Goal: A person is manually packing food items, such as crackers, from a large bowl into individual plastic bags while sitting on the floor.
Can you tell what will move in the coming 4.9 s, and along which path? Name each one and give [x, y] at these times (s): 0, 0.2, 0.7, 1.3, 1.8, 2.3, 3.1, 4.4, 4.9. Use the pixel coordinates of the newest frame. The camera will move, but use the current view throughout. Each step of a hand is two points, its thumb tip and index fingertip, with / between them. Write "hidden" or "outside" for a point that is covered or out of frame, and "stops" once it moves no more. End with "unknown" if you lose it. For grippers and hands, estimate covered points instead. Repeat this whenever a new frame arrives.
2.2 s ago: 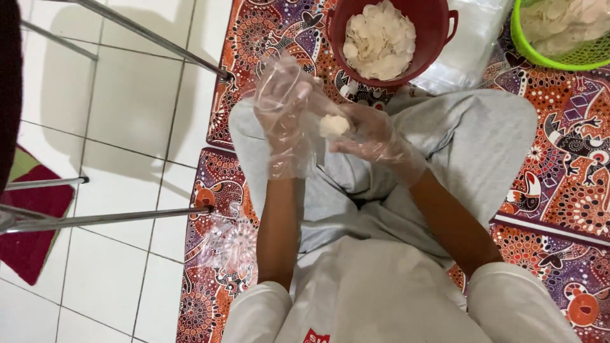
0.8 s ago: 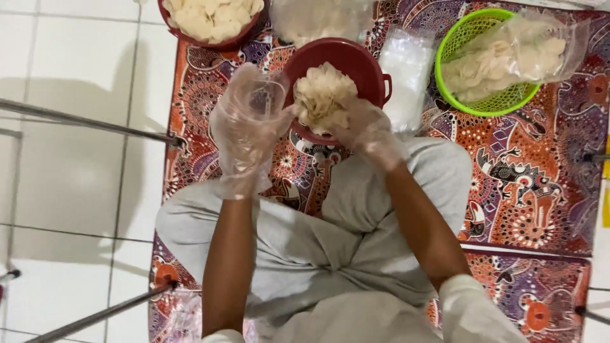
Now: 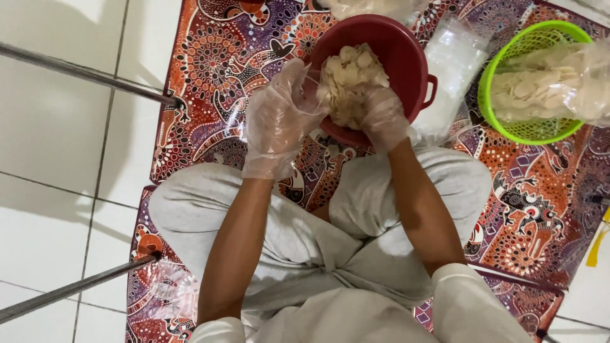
clear plastic bag: [307, 95] [306, 104] [312, 106] [318, 106] [320, 106] [320, 107] [319, 107] [317, 104] [291, 84]
small stack of pale round crackers: hidden [363, 95] [373, 75] [352, 92] [344, 91] [351, 89] [342, 95] hidden hidden
left hand: [338, 95]/[303, 67] [325, 123]/[306, 69] [337, 122]/[316, 73] [338, 121]/[312, 77] [339, 121]/[320, 86] [340, 135]/[317, 90] [336, 125]/[318, 82] [337, 120]/[324, 78] [327, 85]/[299, 54]
right hand: [345, 102]/[355, 97] [355, 87]/[356, 89] [360, 77]/[360, 77] [341, 92]/[355, 105] [335, 90]/[348, 98] [343, 83]/[349, 91] [333, 98]/[340, 96] [368, 93]/[377, 67] [336, 104]/[359, 63]

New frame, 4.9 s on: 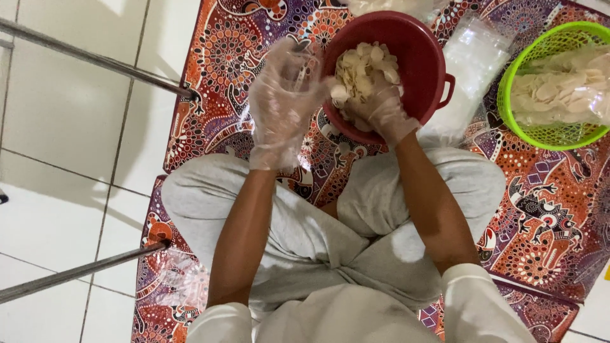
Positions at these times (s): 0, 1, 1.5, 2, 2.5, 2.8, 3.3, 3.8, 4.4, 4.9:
clear plastic bag: [300, 78] [324, 105] [320, 95] [319, 99] [322, 99] [322, 98] [324, 98] [330, 102] stops
left hand: [336, 80]/[310, 48] [339, 118]/[326, 103] [347, 111]/[325, 84] [340, 116]/[330, 82] [341, 126]/[330, 71] [327, 122]/[326, 72] [340, 124]/[331, 69] [345, 128]/[329, 69] [297, 119]/[333, 64] [344, 131]/[326, 70]
right hand: [347, 100]/[372, 60] [400, 90]/[399, 72] [344, 116]/[371, 101] [366, 90]/[375, 93] [371, 87]/[375, 73] [388, 88]/[381, 61] [399, 63]/[396, 60] [358, 92]/[361, 79] [390, 79]/[390, 63] [383, 77]/[372, 68]

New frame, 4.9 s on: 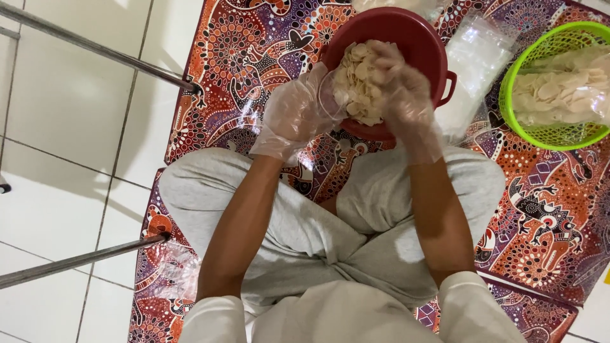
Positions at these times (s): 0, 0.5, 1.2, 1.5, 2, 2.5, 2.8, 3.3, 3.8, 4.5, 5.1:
clear plastic bag: [331, 96] [327, 90] [320, 88] [326, 89] [331, 97] [331, 96] [331, 96] [317, 81] [291, 76] [301, 92] [325, 98]
small stack of pale round crackers: hidden hidden [363, 82] [368, 80] [345, 96] [368, 82] [366, 79] hidden hidden hidden hidden
left hand: [343, 126]/[326, 65] [315, 80]/[333, 57] [346, 102]/[331, 61] [341, 108]/[333, 59] [343, 116]/[332, 69] [341, 115]/[331, 66] [350, 119]/[339, 63] [351, 114]/[323, 49] [331, 93]/[279, 32] [323, 85]/[305, 57] [350, 119]/[337, 66]
right hand: [383, 72]/[372, 63] [346, 93]/[343, 83] [359, 82]/[358, 83] [365, 81]/[364, 77] [344, 99]/[350, 88] [362, 82]/[365, 88] [365, 80]/[361, 74] [372, 97]/[388, 87] [370, 106]/[377, 108] [362, 82]/[365, 83] [370, 83]/[366, 78]

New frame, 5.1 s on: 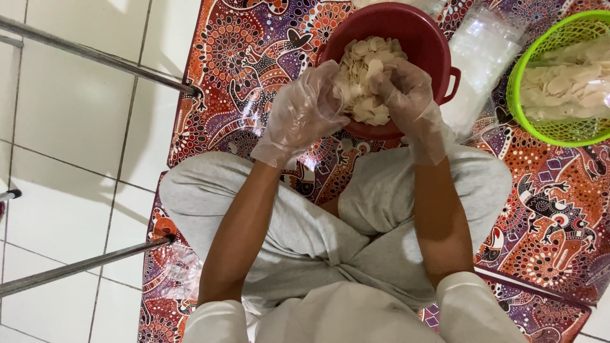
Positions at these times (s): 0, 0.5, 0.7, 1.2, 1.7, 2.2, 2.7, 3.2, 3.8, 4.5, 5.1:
clear plastic bag: [327, 97] [329, 101] [329, 99] [329, 97] [330, 97] [330, 94] [330, 94] [328, 98] [330, 99] [326, 94] [314, 84]
pale round cracker: [375, 69] [334, 97] hidden hidden hidden hidden hidden hidden hidden hidden hidden
pale round cracker: hidden hidden hidden hidden hidden hidden [369, 77] [345, 98] [339, 98] hidden hidden
left hand: [353, 117]/[339, 63] [361, 122]/[338, 73] [362, 119]/[336, 70] [357, 123]/[336, 62] [359, 121]/[335, 63] [358, 119]/[335, 57] [357, 120]/[334, 60] [349, 120]/[334, 63] [355, 122]/[334, 63] [354, 115]/[325, 56] [341, 102]/[304, 46]
right hand: [375, 78]/[371, 73] [356, 93]/[353, 82] [366, 80]/[359, 71] [381, 69]/[378, 58] [387, 62]/[392, 51] [397, 55]/[404, 43] [370, 74]/[374, 64] [348, 95]/[350, 87] [358, 83]/[356, 78] [353, 103]/[360, 108] [341, 110]/[350, 107]

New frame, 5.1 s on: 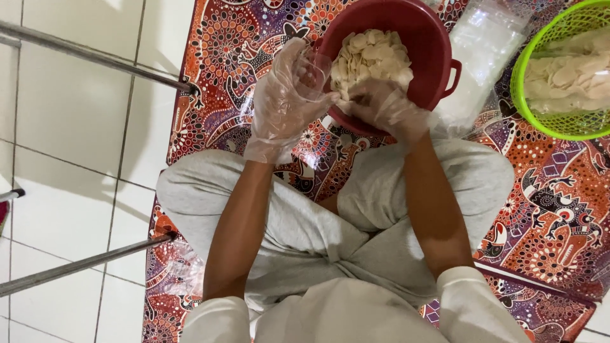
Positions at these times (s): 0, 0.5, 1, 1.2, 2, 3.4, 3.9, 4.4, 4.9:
clear plastic bag: [313, 78] [313, 77] [313, 80] [316, 83] [320, 85] [318, 88] [319, 84] [318, 83] [322, 89]
left hand: [341, 97]/[303, 39] [343, 95]/[305, 38] [342, 98]/[306, 41] [348, 97]/[312, 42] [350, 100]/[315, 44] [346, 99]/[319, 48] [346, 97]/[317, 45] [342, 99]/[317, 45] [357, 106]/[323, 50]
right hand: [343, 104]/[353, 101] [345, 104]/[344, 100] [368, 83]/[363, 67] [391, 78]/[375, 52] [377, 81]/[367, 65] [377, 107]/[376, 95] [388, 97]/[394, 94] [374, 110]/[393, 102] [377, 87]/[376, 72]

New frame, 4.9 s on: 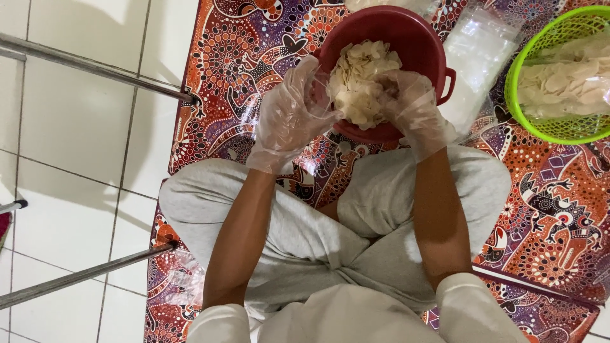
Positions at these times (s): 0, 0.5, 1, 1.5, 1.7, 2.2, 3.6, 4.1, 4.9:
clear plastic bag: [317, 95] [321, 99] [320, 101] [320, 103] [323, 105] stops
left hand: [352, 111]/[318, 58] [339, 122]/[319, 60] [345, 121]/[318, 61] [345, 123]/[321, 66] [342, 127]/[327, 71] stops
right hand: [371, 93]/[369, 79] [365, 78]/[368, 64] [369, 73]/[369, 70] [369, 73]/[371, 69] [364, 73]/[367, 67] [345, 83]/[347, 85] [335, 87]/[340, 89] [327, 84]/[348, 88] [343, 89]/[343, 87]

